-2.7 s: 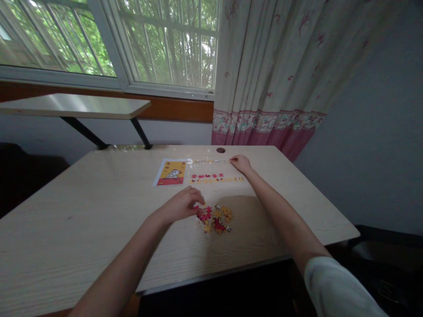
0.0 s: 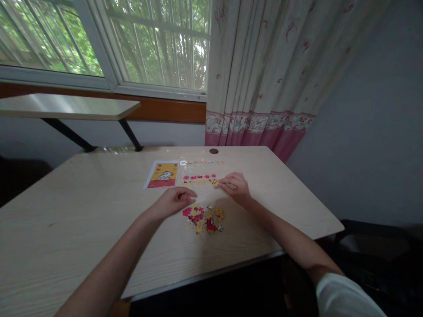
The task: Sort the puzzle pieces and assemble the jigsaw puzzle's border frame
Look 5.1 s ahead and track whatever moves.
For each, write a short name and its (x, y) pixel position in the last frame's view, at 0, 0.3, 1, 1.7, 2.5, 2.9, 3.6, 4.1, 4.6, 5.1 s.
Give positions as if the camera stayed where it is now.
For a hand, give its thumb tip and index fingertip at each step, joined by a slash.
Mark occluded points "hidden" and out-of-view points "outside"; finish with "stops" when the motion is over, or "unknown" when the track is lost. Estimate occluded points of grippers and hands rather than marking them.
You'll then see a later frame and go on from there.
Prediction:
yellow puzzle piece with dark marks: (215, 183) (230, 177) (240, 177) stops
yellow puzzle piece with red tip: hidden hidden (197, 205) (203, 196) (208, 198) (207, 197) (223, 180) (248, 177) stops
plain yellow puzzle piece: hidden hidden hidden hidden hidden hidden hidden hidden (194, 205) (200, 195)
left hand: (194, 201)/(196, 198) (196, 208)/(199, 202) (197, 209)/(198, 205) (200, 194)/(200, 198) (206, 197)/(205, 201) (205, 197)/(205, 200) (198, 208)/(191, 203) (198, 205)/(195, 204) (197, 198)/(195, 202) (197, 190)/(198, 196)
right hand: (219, 184)/(218, 183) (233, 177)/(233, 177) (242, 178)/(241, 177) (213, 198)/(212, 191) (212, 201)/(212, 202) (211, 202)/(209, 193) (224, 184)/(223, 178) (249, 179)/(248, 176) (248, 180)/(246, 178) (227, 184)/(227, 183)

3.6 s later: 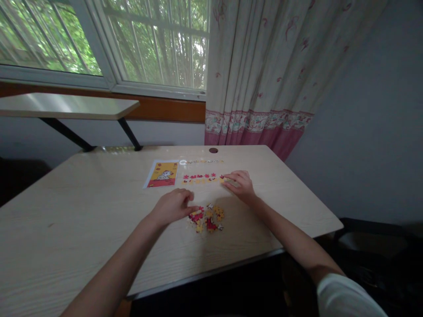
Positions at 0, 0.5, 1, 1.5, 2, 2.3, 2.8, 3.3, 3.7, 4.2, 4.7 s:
yellow puzzle piece with red tip: (223, 180) (248, 176) stops
plain yellow puzzle piece: hidden hidden (194, 204) (200, 194) (204, 196) (205, 195) (220, 181) (195, 190) (186, 187) stops
left hand: (197, 208)/(191, 202) (197, 204)/(195, 204) (197, 198)/(195, 201) (197, 190)/(198, 195) (200, 194)/(202, 196) (201, 194)/(203, 197) (197, 197)/(197, 201) (185, 204)/(187, 208) (185, 204)/(187, 208) (187, 209)/(190, 208) (190, 207)/(193, 206)
right hand: (223, 183)/(223, 177) (249, 178)/(248, 175) (247, 179)/(246, 177) (226, 183)/(227, 182) (209, 200)/(210, 199) (211, 197)/(212, 197) (225, 184)/(224, 183) (199, 190)/(198, 190) (191, 187)/(190, 187) (189, 189)/(190, 190) (207, 206)/(205, 206)

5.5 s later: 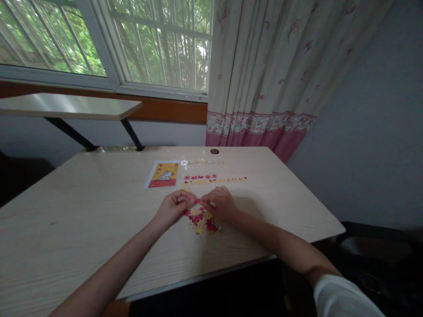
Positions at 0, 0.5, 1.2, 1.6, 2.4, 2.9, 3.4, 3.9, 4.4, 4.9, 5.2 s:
red puzzle piece: (198, 201) (221, 179) stops
red puzzle piece: (187, 213) (187, 213) (186, 213) (187, 206) (200, 202) (227, 172) (230, 174) stops
left hand: (196, 201)/(192, 201) (180, 207)/(182, 207) (185, 213)/(188, 213) (184, 209)/(187, 204) (194, 209)/(196, 200) (187, 208)/(191, 209) (183, 210)/(192, 209) (182, 207)/(190, 206) (183, 207)/(190, 206) (191, 210)/(191, 205) (191, 209)/(194, 207)
right hand: (201, 204)/(202, 202) (224, 180)/(223, 179) (224, 176)/(225, 176) (223, 181)/(221, 181) (205, 202)/(205, 201) (232, 174)/(231, 173) (232, 174)/(232, 174) (230, 176)/(229, 176) (226, 178)/(224, 177) (222, 181)/(220, 180) (208, 200)/(206, 197)

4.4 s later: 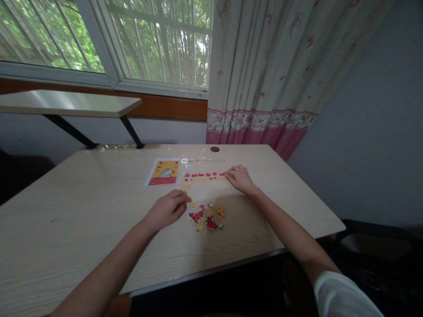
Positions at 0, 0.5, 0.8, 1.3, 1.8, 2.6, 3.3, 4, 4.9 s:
yellow edge puzzle piece: (192, 204) (192, 204) (195, 205) (197, 205) (198, 203) (228, 171) (232, 160) stops
red edge puzzle piece: (192, 215) (192, 215) (192, 215) (192, 215) (192, 215) (193, 215) (194, 213) (199, 212) (215, 185)
left hand: (184, 205)/(190, 203) (191, 208)/(191, 203) (192, 206)/(194, 205) (194, 206)/(196, 206) (196, 200)/(192, 199) (198, 217)/(198, 216) (199, 216)/(201, 215) (200, 214)/(203, 214) (196, 206)/(200, 203)
right hand: (226, 175)/(225, 175) (222, 178)/(221, 178) (209, 197)/(206, 195) (200, 207)/(199, 204) (200, 205)/(200, 203) (232, 172)/(230, 170) (232, 160)/(232, 161) (219, 188)/(217, 189) (221, 186)/(220, 186)

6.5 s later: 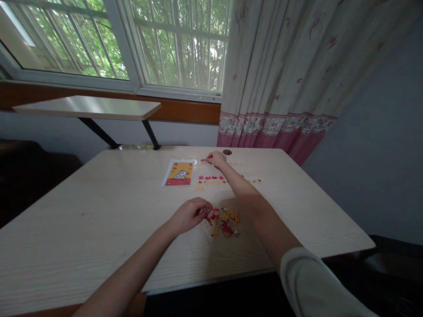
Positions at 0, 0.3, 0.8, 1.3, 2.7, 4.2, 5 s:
red edge puzzle piece: hidden hidden (207, 215) (207, 215) (213, 202) (214, 157) (210, 160)
left hand: (208, 210)/(212, 212) (208, 209)/(212, 212) (207, 210)/(211, 213) (205, 207)/(207, 209) (207, 203)/(208, 206) (204, 216)/(207, 218) (205, 218)/(204, 221)
right hand: (206, 160)/(207, 159) (208, 158)/(207, 158) (207, 158)/(207, 158) (218, 195)/(215, 194) (217, 202)/(217, 199) (216, 158)/(216, 157) (214, 163)/(212, 163)

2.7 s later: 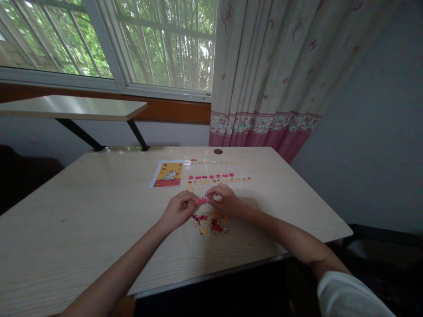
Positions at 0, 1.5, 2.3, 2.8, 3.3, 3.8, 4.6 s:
red edge puzzle piece: (203, 202) (204, 157) (199, 160) stops
red and white puzzle piece: (196, 217) (196, 217) (195, 218) (197, 200) (199, 200) (213, 180) (207, 158)
left hand: (198, 202)/(199, 206) (195, 216)/(198, 218) (195, 218)/(195, 221) (194, 201)/(193, 201) (196, 203)/(197, 198) (195, 200)/(195, 198) (197, 202)/(197, 202)
right hand: (207, 201)/(207, 199) (207, 157)/(208, 157) (205, 162)/(204, 163) (201, 201)/(201, 199) (204, 199)/(203, 198) (217, 181)/(216, 181) (211, 157)/(211, 157)

